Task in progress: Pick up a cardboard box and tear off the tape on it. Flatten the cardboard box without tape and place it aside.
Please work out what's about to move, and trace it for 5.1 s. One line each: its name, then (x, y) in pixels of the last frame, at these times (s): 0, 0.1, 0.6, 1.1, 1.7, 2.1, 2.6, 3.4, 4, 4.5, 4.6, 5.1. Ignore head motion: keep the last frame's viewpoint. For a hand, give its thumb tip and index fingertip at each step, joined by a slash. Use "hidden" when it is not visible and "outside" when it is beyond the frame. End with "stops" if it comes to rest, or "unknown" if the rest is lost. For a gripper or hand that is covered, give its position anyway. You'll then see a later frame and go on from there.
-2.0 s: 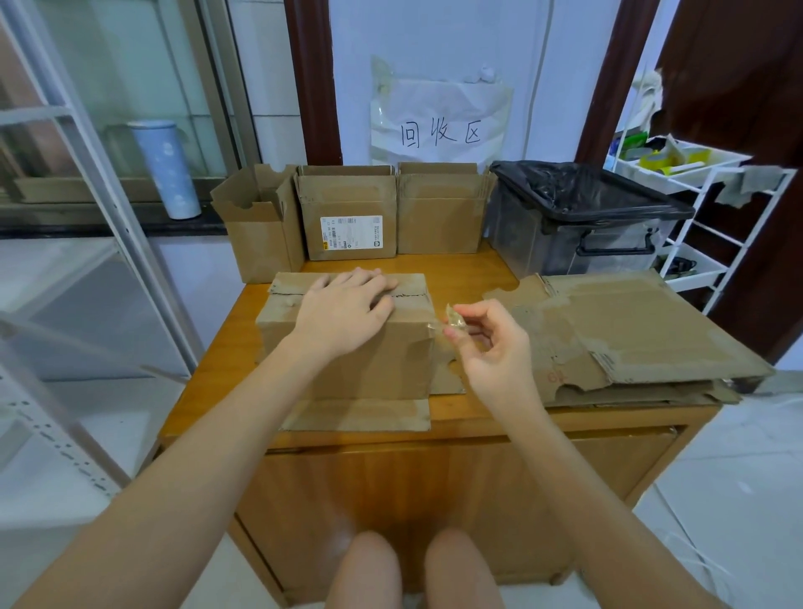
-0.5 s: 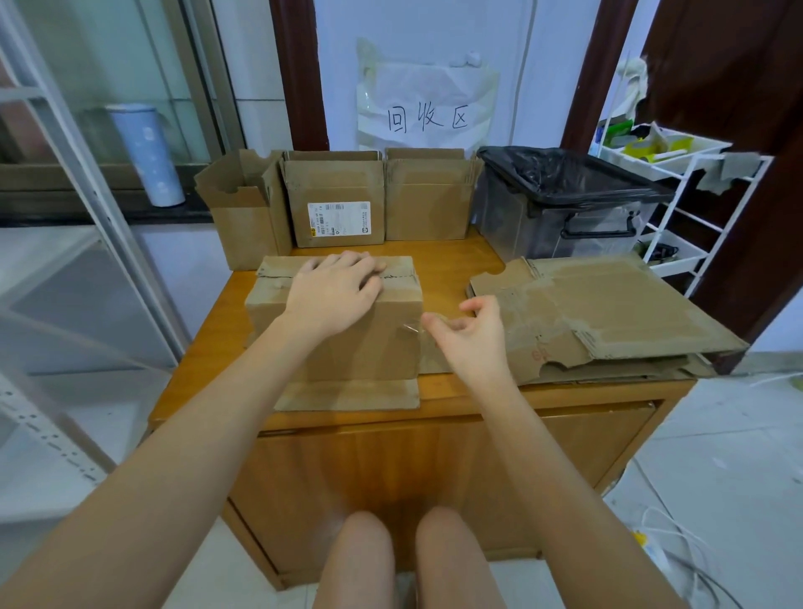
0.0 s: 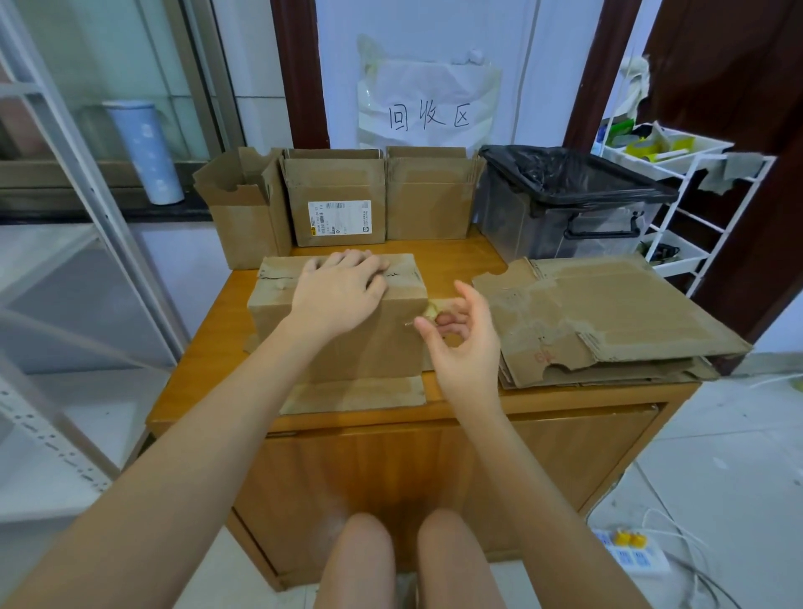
brown cardboard box: (349, 334) (348, 335) (348, 335) (349, 334) (348, 334) (363, 324) (376, 288) (395, 274) (399, 274) (386, 284) (382, 291) (355, 321)
crumpled wad of tape: (432, 311) (439, 302) (433, 307) (424, 333) (428, 336) (481, 291) (520, 206) (566, 170) (555, 195) hidden hidden hidden
left hand: (378, 268)/(386, 256) (378, 268)/(385, 256) (378, 266)/(385, 256) (378, 267)/(383, 259) (378, 267)/(384, 259) (387, 259)/(389, 253) (415, 233)/(399, 233) (434, 222)/(421, 207) (441, 214)/(423, 216) (445, 220)/(421, 221) (443, 230)/(421, 230) (396, 278)/(378, 255)
right hand: (417, 316)/(449, 280) (424, 304)/(452, 284) (424, 315)/(439, 292) (428, 341)/(431, 316) (437, 367)/(433, 329) (472, 296)/(469, 279) (532, 181)/(515, 218) (561, 155)/(571, 160) (576, 167)/(566, 169) (546, 144)/(536, 152) (517, 159)/(507, 167) (416, 251)/(410, 262)

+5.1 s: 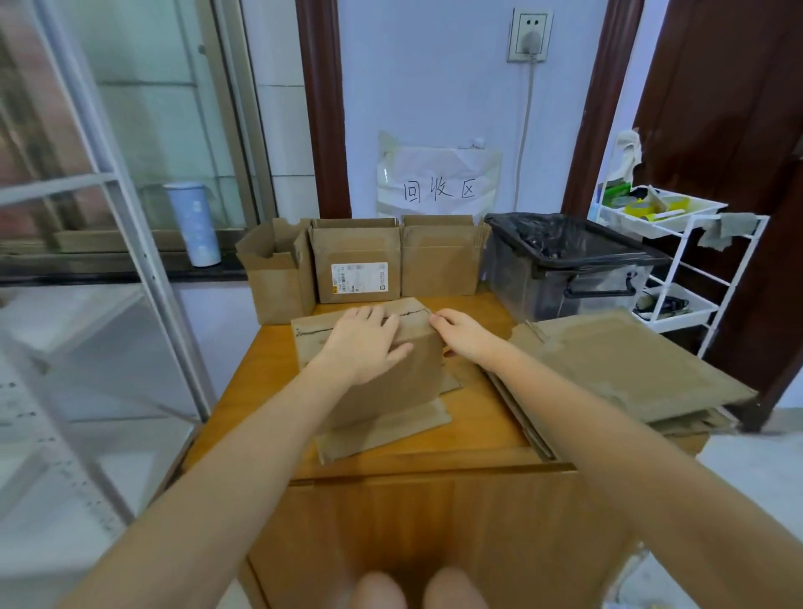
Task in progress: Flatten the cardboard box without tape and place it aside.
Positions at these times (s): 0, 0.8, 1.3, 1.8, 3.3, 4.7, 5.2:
brown cardboard box: (374, 374) (370, 375) (378, 334) (370, 357) (355, 368) stops
left hand: (411, 335)/(394, 315) (317, 356)/(295, 326) (324, 306)/(312, 296) (336, 305)/(323, 299) (394, 426)/(384, 371) (388, 373)/(376, 369) (390, 373)/(377, 363)
right hand: (429, 311)/(423, 320) (420, 349)/(434, 316) (429, 293)/(445, 302) (435, 305)/(452, 321) (447, 390)/(435, 382) (433, 348)/(440, 346) (427, 349)/(431, 354)

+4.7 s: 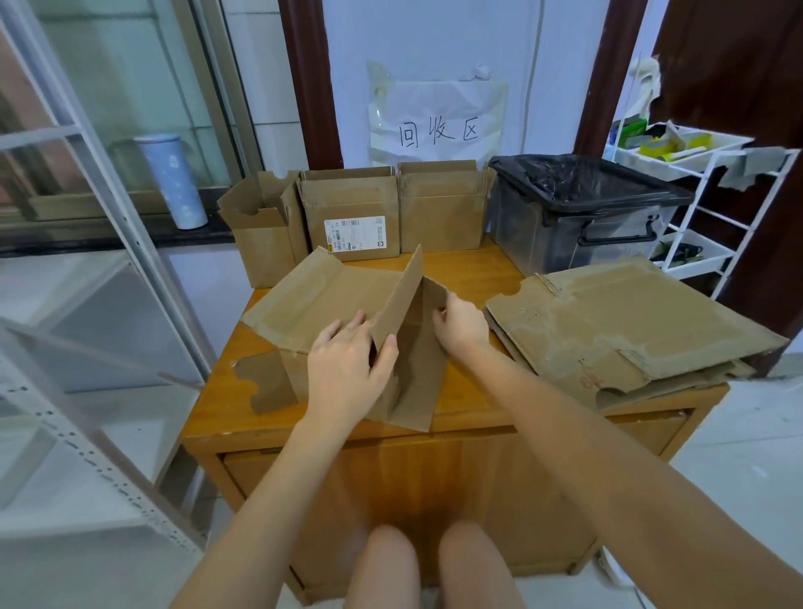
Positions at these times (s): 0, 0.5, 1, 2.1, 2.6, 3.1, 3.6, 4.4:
brown cardboard box: (351, 329) (348, 328) (352, 328) (395, 334) (387, 336) (354, 354) (370, 386) (387, 352)
left hand: (388, 334)/(375, 329) (390, 333)/(376, 324) (394, 329)/(377, 327) (413, 345)/(406, 306) (388, 361)/(384, 331) (393, 378)/(376, 368) (348, 366)/(342, 341) (336, 357)/(290, 333)
right hand: (436, 305)/(444, 303) (430, 307)/(434, 311) (404, 376)/(394, 364) (463, 360)/(484, 338) (397, 359)/(402, 329) (391, 352)/(387, 337) (400, 381)/(387, 353) (430, 332)/(481, 311)

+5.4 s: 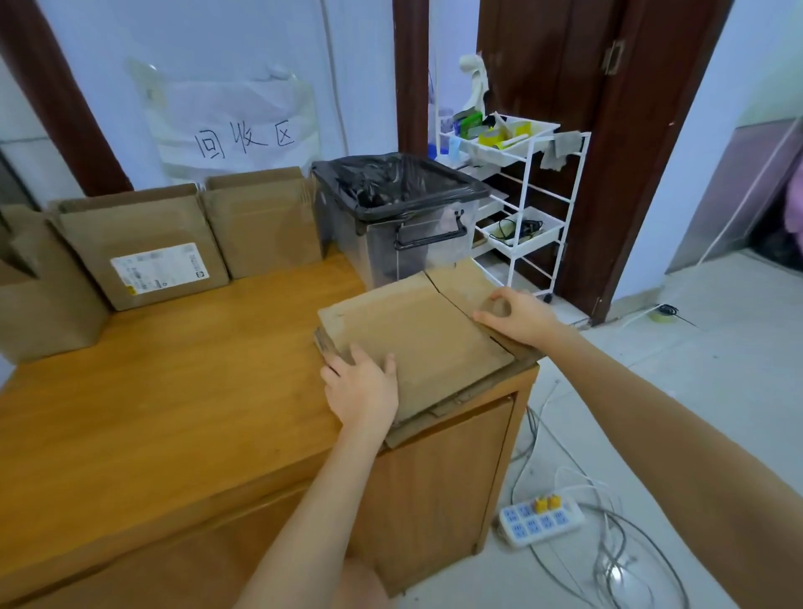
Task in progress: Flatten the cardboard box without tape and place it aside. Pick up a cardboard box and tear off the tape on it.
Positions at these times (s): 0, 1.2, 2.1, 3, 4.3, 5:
brown cardboard box: (420, 337) (412, 326) (450, 294) stops
brown cardboard box with notched flaps: (38, 289) (38, 289) (38, 289) (34, 273) (44, 366) (143, 395)
left hand: (388, 350)/(348, 339) (394, 334)/(373, 314) (68, 370)/(34, 354) (87, 301)/outside outside outside/(35, 427)
right hand: (471, 313)/(491, 297) (419, 318)/(437, 292) (168, 332)/(197, 324) (118, 322)/(127, 306) (128, 351)/(173, 330) (198, 386)/(232, 354)

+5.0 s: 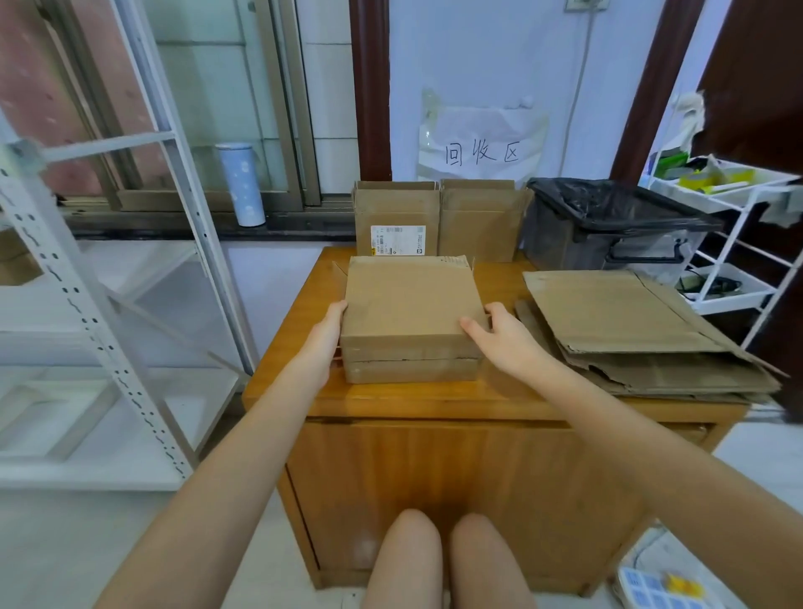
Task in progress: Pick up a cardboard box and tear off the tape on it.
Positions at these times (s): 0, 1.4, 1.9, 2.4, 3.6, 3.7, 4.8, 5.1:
left hand: (343, 301)/(356, 314) (378, 290)/(357, 290) (372, 296)/(382, 295) (370, 300)/(375, 302) (374, 296)/(376, 302) (370, 296)/(372, 303) (342, 321)/(344, 313) (333, 332)/(332, 325)
right hand: (462, 316)/(477, 305) (396, 296)/(395, 285) (396, 296)/(395, 288) (396, 296)/(394, 288) (396, 296)/(394, 287) (396, 296)/(394, 286) (388, 297)/(395, 286) (366, 317)/(391, 283)

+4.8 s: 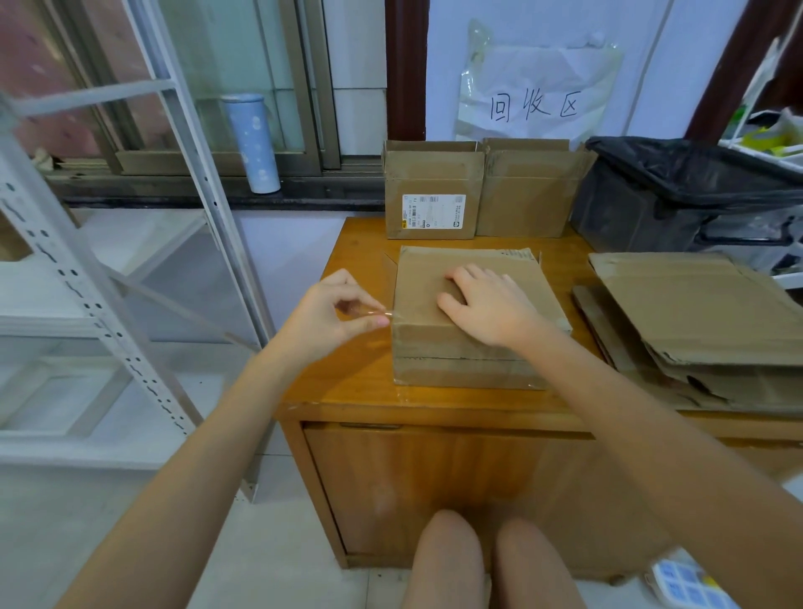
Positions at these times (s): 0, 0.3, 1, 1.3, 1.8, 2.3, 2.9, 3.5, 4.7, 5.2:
brown cardboard box with notched flaps: (472, 321) (473, 321) (503, 295) (496, 311) (474, 332) stops
strip of clear tape: (386, 313) (389, 324) (396, 211) (398, 225) (387, 259) (382, 264) (395, 254) (392, 244) (389, 258) (392, 263)
left hand: (388, 320)/(389, 309) (375, 332)/(374, 323) (392, 214)/(362, 159) (398, 227)/(395, 218) (376, 236)/(381, 238) (361, 245)/(370, 242) (368, 268)/(371, 266) (389, 302)/(389, 291) (399, 301)/(393, 299) (399, 299)/(394, 300)
right hand: (438, 288)/(443, 272) (414, 314)/(439, 269) (443, 248)/(457, 247) (435, 241)/(438, 242) (401, 277)/(414, 256) (377, 278)/(423, 260) (399, 254)/(395, 259) (402, 250)/(399, 254) (396, 260)/(396, 263) (395, 281)/(400, 266)

